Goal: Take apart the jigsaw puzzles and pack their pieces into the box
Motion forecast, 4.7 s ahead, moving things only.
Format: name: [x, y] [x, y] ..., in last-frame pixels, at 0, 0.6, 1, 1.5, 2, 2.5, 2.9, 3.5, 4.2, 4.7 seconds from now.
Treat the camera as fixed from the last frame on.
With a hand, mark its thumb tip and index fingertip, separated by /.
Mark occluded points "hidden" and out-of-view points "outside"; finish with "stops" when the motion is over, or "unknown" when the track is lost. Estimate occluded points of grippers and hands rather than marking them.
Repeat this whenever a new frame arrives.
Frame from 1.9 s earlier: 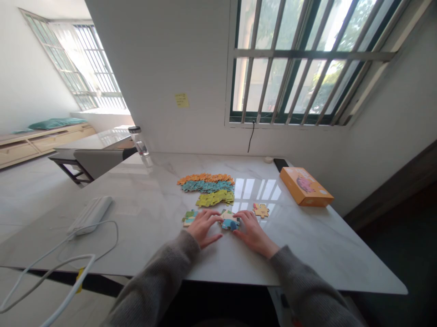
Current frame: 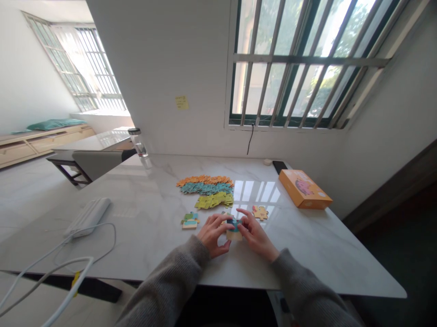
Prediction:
blue and cream puzzle piece: [234, 228] [190, 220] stops
light blue puzzle piece with yellow marks: hidden [231, 224] [231, 224] [231, 226] [257, 212] [259, 212] stops
left hand: [228, 240]/[235, 229] [184, 227]/[188, 219] [185, 227]/[190, 218] [223, 233]/[227, 224] [222, 233]/[224, 220] [219, 227]/[222, 221] [224, 231]/[224, 224] [223, 231]/[224, 224] [226, 233]/[225, 225] [225, 234]/[229, 227]
right hand: [238, 223]/[236, 210] [241, 223]/[235, 220] [235, 232]/[232, 225] [234, 234]/[231, 225] [257, 216]/[253, 211] [267, 216]/[261, 214] [236, 222]/[232, 216] [233, 220]/[232, 213] [233, 221]/[231, 209] [233, 221]/[232, 207]

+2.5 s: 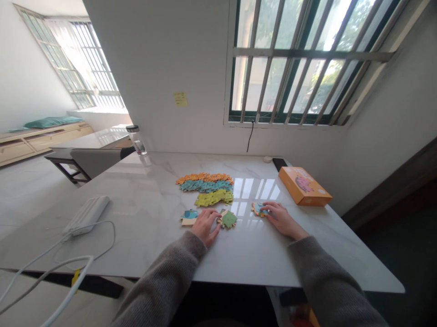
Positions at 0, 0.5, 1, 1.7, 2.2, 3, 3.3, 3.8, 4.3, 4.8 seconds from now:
green puzzle piece with cream edge: [229, 219] [229, 219] [229, 219] [230, 218] [231, 224] [191, 216] stops
left hand: [219, 224]/[222, 218] [224, 228]/[224, 221] [224, 228]/[224, 222] [226, 230]/[225, 222] [225, 232]/[229, 225] [186, 223]/[188, 218] [184, 223]/[187, 215] [218, 232]/[223, 219] [226, 233]/[229, 222] [224, 230]/[225, 225]
right hand: [267, 213]/[261, 211] [236, 219]/[232, 214] [233, 217]/[232, 210] [233, 219]/[231, 206] [233, 218]/[232, 204] [234, 222]/[228, 218] [233, 225]/[228, 218] [232, 230]/[225, 216] [238, 211]/[235, 208] [232, 219]/[232, 205]

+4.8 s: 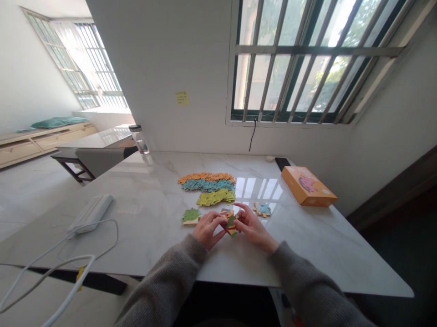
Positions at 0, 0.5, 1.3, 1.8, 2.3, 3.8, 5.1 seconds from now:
green, brown and orange puzzle piece: [231, 223] [228, 222] [192, 217] [191, 216] [191, 216] hidden hidden
red, purple and yellow puzzle piece: hidden hidden [228, 217] [228, 220] [229, 216] [190, 215] [189, 217]
left hand: [226, 230]/[227, 225] [221, 230]/[223, 226] [186, 222]/[187, 220] [223, 230]/[228, 216] [227, 227]/[226, 216] [184, 219]/[187, 213] [227, 233]/[221, 219]
right hand: [234, 219]/[234, 205] [237, 216]/[235, 204] [236, 224]/[230, 217] [235, 225]/[231, 221] [232, 220]/[234, 226] [234, 224]/[230, 218] [230, 223]/[229, 220]

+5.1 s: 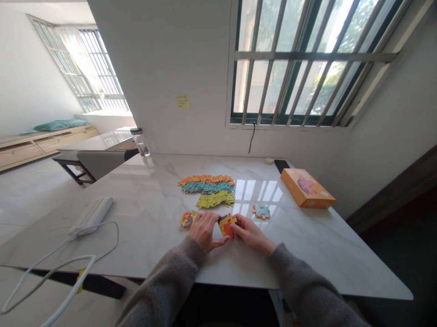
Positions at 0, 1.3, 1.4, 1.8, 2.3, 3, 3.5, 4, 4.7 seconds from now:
yellow and orange puzzle piece: [227, 225] [192, 218] stops
bunch of green-backed puzzle pieces: [216, 199] [216, 199] [216, 199] [216, 199] [215, 200] [224, 202] [225, 200] [224, 215] [230, 226]
left hand: [226, 235]/[221, 220] [186, 226]/[190, 220] [187, 223]/[189, 217] [198, 207]/[198, 202] [207, 210]/[206, 204] [227, 213]/[221, 199] [219, 203]/[220, 196] [222, 218]/[221, 205] [226, 221]/[227, 207]
right hand: [229, 224]/[228, 222] [234, 220]/[230, 214] [235, 221]/[230, 215] [231, 208]/[226, 198] [226, 209]/[221, 202] [233, 206]/[228, 198] [234, 205]/[230, 193] [232, 215]/[229, 209] [239, 209]/[237, 209]

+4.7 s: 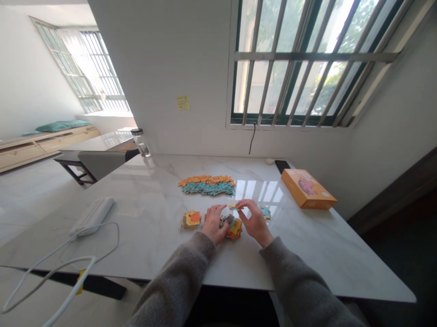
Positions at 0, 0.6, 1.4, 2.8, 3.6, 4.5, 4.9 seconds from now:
yellow, teal and dark grey puzzle piece: [233, 206] [230, 212] [234, 219] [263, 211] stops
left hand: [226, 222]/[228, 207] [225, 216]/[226, 210] [229, 227]/[232, 216] [230, 234]/[234, 217] [230, 224]/[228, 209] [225, 216]/[227, 214] [232, 227]/[231, 209]
right hand: [240, 210]/[238, 210] [241, 212]/[236, 213] [237, 224]/[234, 210] [239, 232]/[234, 220] [244, 225]/[242, 213] [236, 224]/[234, 215] [240, 217]/[243, 215]

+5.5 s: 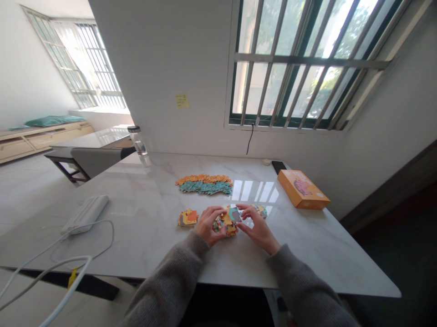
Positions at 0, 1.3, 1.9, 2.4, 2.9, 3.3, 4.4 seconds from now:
teal, grey and yellow puzzle piece: [233, 215] [259, 210] stops
multicolored green-backed puzzle piece: hidden [228, 217] [233, 205] [231, 212] [221, 208] [225, 213] [189, 215]
left hand: [222, 226]/[227, 213] [222, 222]/[221, 212] [222, 219]/[221, 205] [221, 222]/[223, 216] [216, 210]/[215, 215] [227, 220]/[222, 218] [190, 220]/[192, 214]
right hand: [237, 222]/[242, 219] [238, 223]/[226, 213] [237, 206]/[232, 205] [234, 209]/[231, 203] [235, 214]/[229, 209] [234, 214]/[232, 218] [235, 214]/[233, 218]

